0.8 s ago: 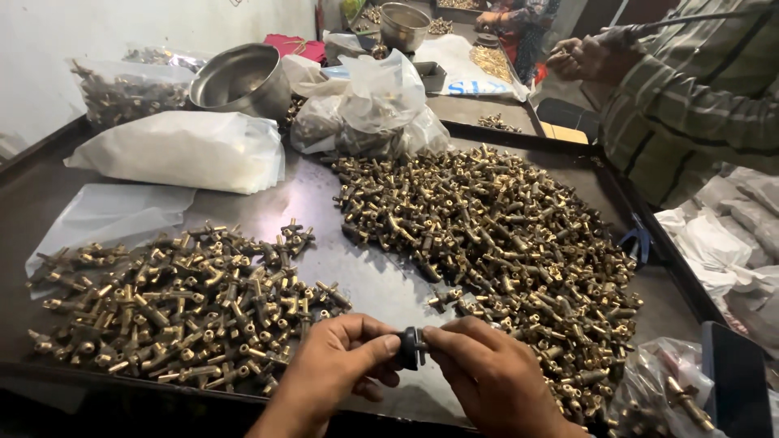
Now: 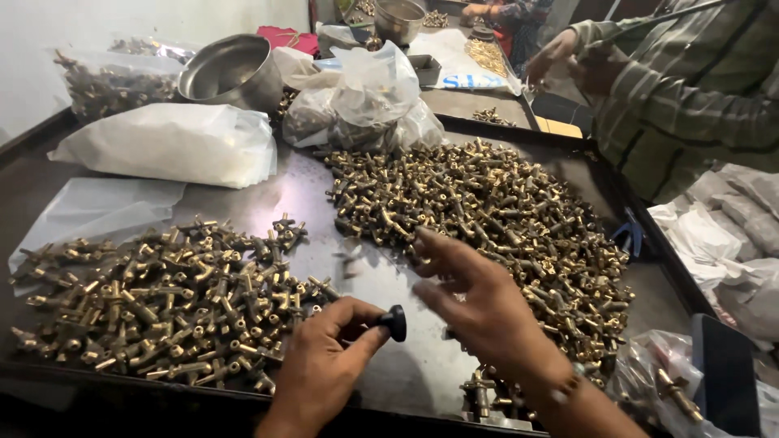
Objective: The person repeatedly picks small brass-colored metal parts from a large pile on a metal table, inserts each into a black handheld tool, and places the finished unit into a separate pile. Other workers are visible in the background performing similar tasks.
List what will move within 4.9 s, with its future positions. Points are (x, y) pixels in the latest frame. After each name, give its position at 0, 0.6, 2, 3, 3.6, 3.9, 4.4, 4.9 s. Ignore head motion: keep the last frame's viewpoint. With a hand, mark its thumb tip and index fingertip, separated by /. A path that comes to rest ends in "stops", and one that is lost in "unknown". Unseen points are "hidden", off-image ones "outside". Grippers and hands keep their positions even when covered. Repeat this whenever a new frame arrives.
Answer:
black round handheld tool: (394, 322) (395, 318) (414, 347) (396, 344) (433, 342) (432, 351) (427, 363) (435, 366)
small brass fitting: (441, 301) (444, 304) (434, 351) hidden hidden hidden hidden hidden
small brass fitting: hidden hidden hidden (463, 308) (454, 344) (452, 354) (448, 365) (454, 368)
left hand: (382, 335)/(379, 319) (383, 330)/(380, 317) (399, 358)/(403, 341) (384, 354)/(382, 332) (417, 350)/(417, 333) (416, 362)/(419, 345) (412, 358)/(418, 352) (415, 375)/(422, 362)
right hand: (427, 283)/(420, 240) (459, 312)/(450, 298) (441, 344)/(435, 358) (459, 326)/(461, 314) (470, 342)/(459, 339) (465, 351)/(456, 347) (449, 381)/(452, 365) (461, 360)/(453, 365)

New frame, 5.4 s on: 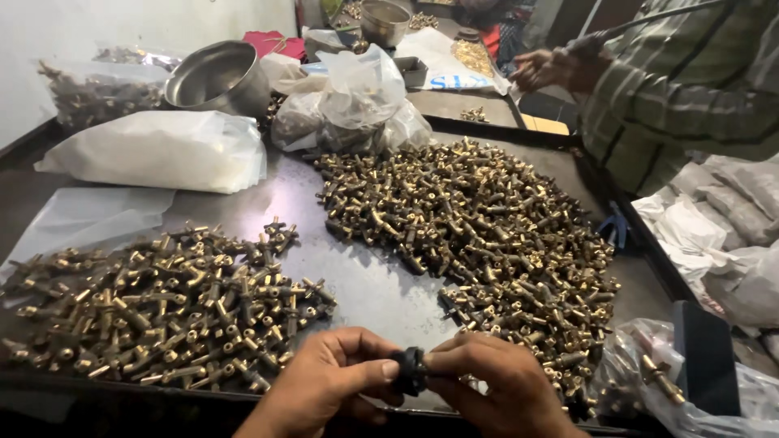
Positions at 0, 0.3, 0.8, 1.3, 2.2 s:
black round handheld tool: (410, 371) (427, 357) (433, 371) (438, 367) (438, 397)
small brass fitting: (432, 371) (450, 358) (450, 372) (457, 370) (458, 398)
left hand: (391, 366)/(399, 359) (413, 368)/(415, 345) (413, 373)/(415, 357) (416, 378)/(421, 359) (417, 390)/(424, 383)
right hand: (430, 386)/(431, 368) (454, 368)/(450, 356) (464, 382)/(453, 366) (468, 373)/(456, 367) (466, 416)/(467, 386)

